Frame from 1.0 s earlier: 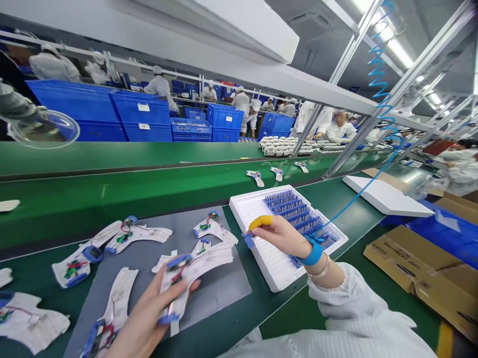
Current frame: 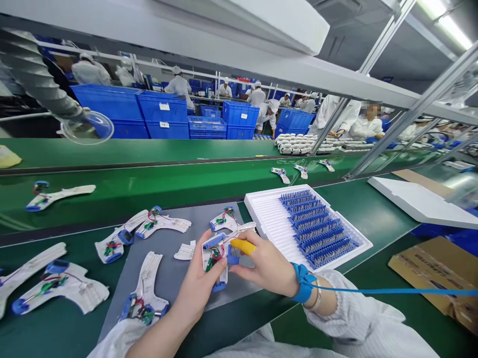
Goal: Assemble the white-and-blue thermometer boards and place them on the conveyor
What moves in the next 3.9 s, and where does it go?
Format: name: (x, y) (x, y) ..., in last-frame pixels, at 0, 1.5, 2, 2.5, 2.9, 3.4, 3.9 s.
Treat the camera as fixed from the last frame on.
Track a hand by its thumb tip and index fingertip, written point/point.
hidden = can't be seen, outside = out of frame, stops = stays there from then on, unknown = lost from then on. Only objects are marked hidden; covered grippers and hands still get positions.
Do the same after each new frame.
white-and-blue thermometer board: (222, 253) (227, 178) stops
white-and-blue thermometer board: (145, 293) (145, 293) (145, 290) (145, 285) (144, 279) (137, 283) (129, 281)
small blue plastic part: hidden hidden hidden hidden (201, 267) (197, 267) (190, 258)
right hand: (233, 268)/(230, 248) (234, 183)/(236, 179) (287, 203)/(288, 201) (275, 201)/(276, 201) (197, 262)/(195, 264) (193, 262)/(189, 256) (190, 263)/(185, 254)

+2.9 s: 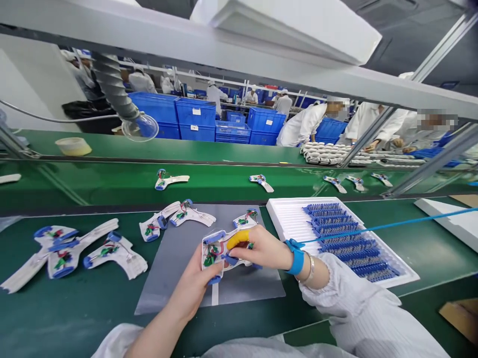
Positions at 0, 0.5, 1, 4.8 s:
white-and-blue thermometer board: (222, 249) (212, 252) (201, 251) (306, 183)
small blue plastic part: (232, 260) (228, 259) (220, 250) hidden
left hand: (224, 258)/(217, 236) (221, 255)/(216, 239) (212, 249)/(209, 237) unknown
right hand: (229, 255)/(226, 256) (224, 253)/(221, 248) (220, 255)/(216, 246) unknown

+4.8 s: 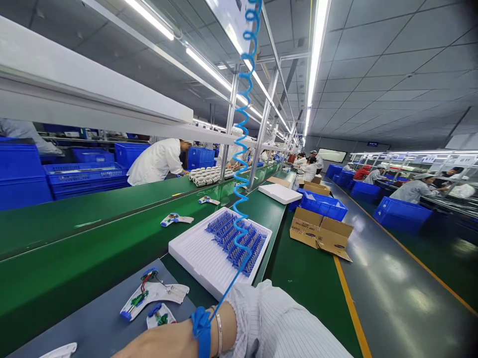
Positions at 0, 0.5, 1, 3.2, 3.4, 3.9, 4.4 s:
small blue plastic part: hidden hidden hidden hidden (156, 337) outside outside

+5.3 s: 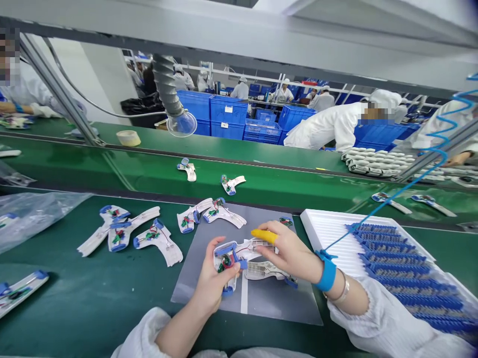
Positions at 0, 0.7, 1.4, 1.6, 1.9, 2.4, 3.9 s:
white-and-blue thermometer board: (235, 258) (285, 213) (312, 189) stops
white-and-blue thermometer board: (232, 184) (232, 184) (274, 158) (279, 163) (223, 261) (219, 281) (230, 305)
white-and-blue thermometer board: (187, 170) (187, 170) (217, 172) (212, 240) (199, 242) stops
left hand: (243, 260)/(224, 240) (210, 206)/(208, 199) (218, 192)/(219, 194) (209, 273)/(211, 269) (216, 259)/(217, 238) (226, 290)/(230, 259) (245, 320)/(246, 286)

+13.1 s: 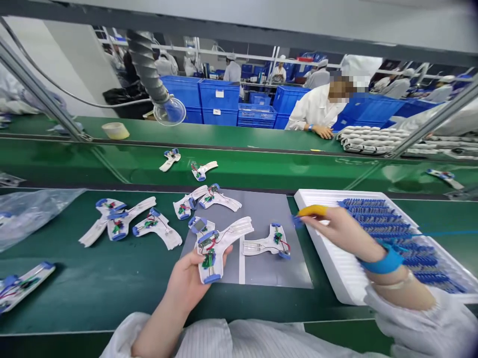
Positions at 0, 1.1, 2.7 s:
white-and-blue thermometer board: (219, 247) (212, 242) (288, 167)
white-and-blue thermometer board: (202, 170) (202, 170) (243, 169)
left hand: (208, 259)/(211, 236) (210, 247)/(196, 228) (232, 250)/(236, 241)

